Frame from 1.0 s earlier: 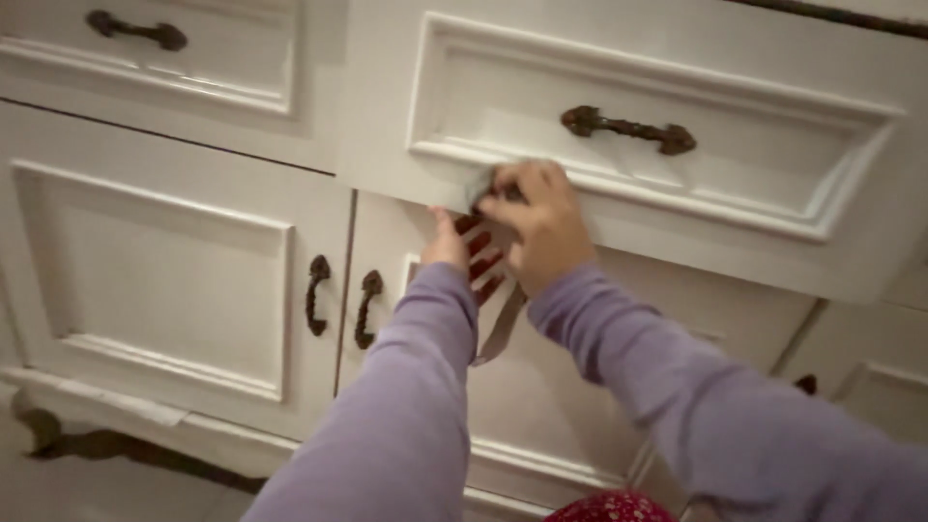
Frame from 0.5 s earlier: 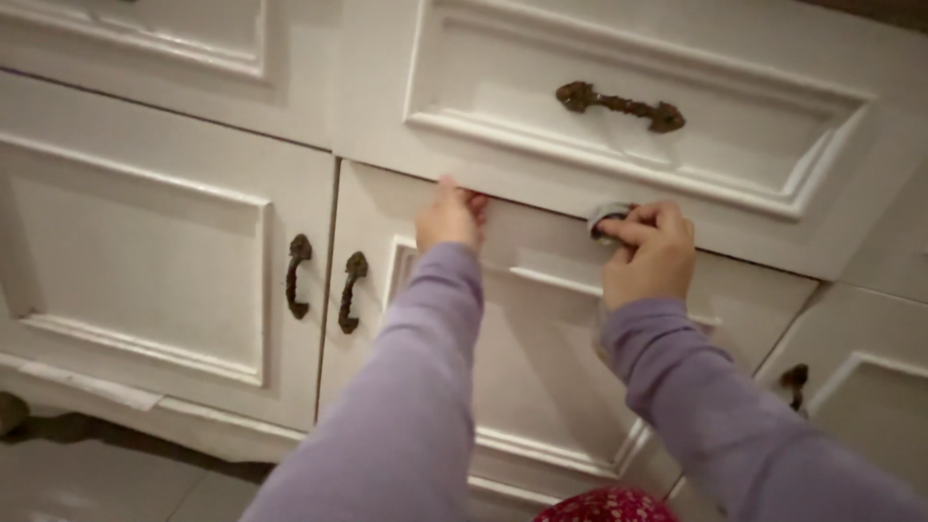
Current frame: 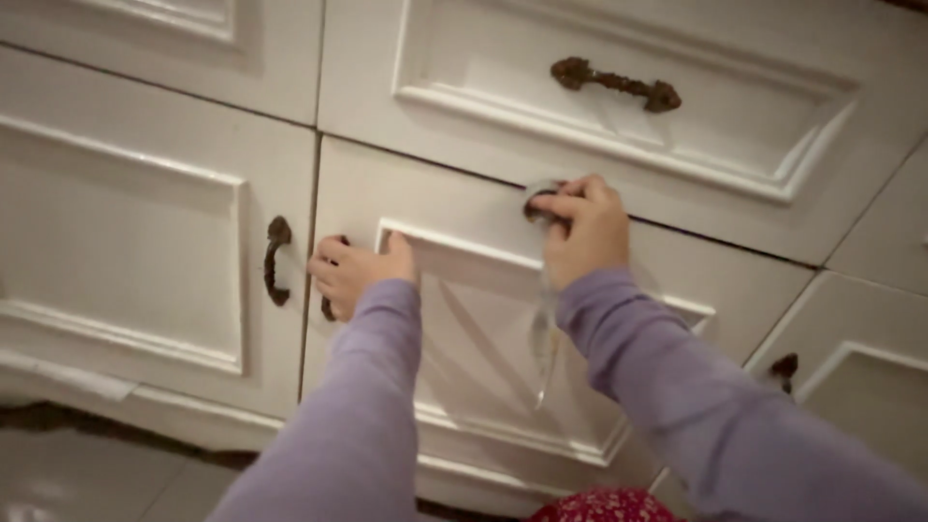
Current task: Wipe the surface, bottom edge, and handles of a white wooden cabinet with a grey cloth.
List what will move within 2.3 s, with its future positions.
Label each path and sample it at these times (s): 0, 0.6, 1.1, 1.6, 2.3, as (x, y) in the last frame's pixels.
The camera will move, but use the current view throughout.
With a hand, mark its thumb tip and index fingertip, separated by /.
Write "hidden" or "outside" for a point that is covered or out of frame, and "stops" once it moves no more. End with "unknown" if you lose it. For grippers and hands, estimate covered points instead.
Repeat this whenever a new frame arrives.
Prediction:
grey cloth: (544, 254) (363, 240) (464, 302) (659, 326) (449, 290)
white panelled cabinet door: (525, 345) (528, 383) (510, 376) (501, 362) (539, 365)
left hand: (395, 234)/(332, 244) (304, 243)/(286, 263) (392, 163)/(326, 120) (588, 236)/(579, 221) (418, 194)/(409, 173)
right hand: (563, 221)/(538, 201) (357, 154)/(327, 123) (481, 214)/(466, 197) (675, 252)/(663, 235) (476, 271)/(465, 243)

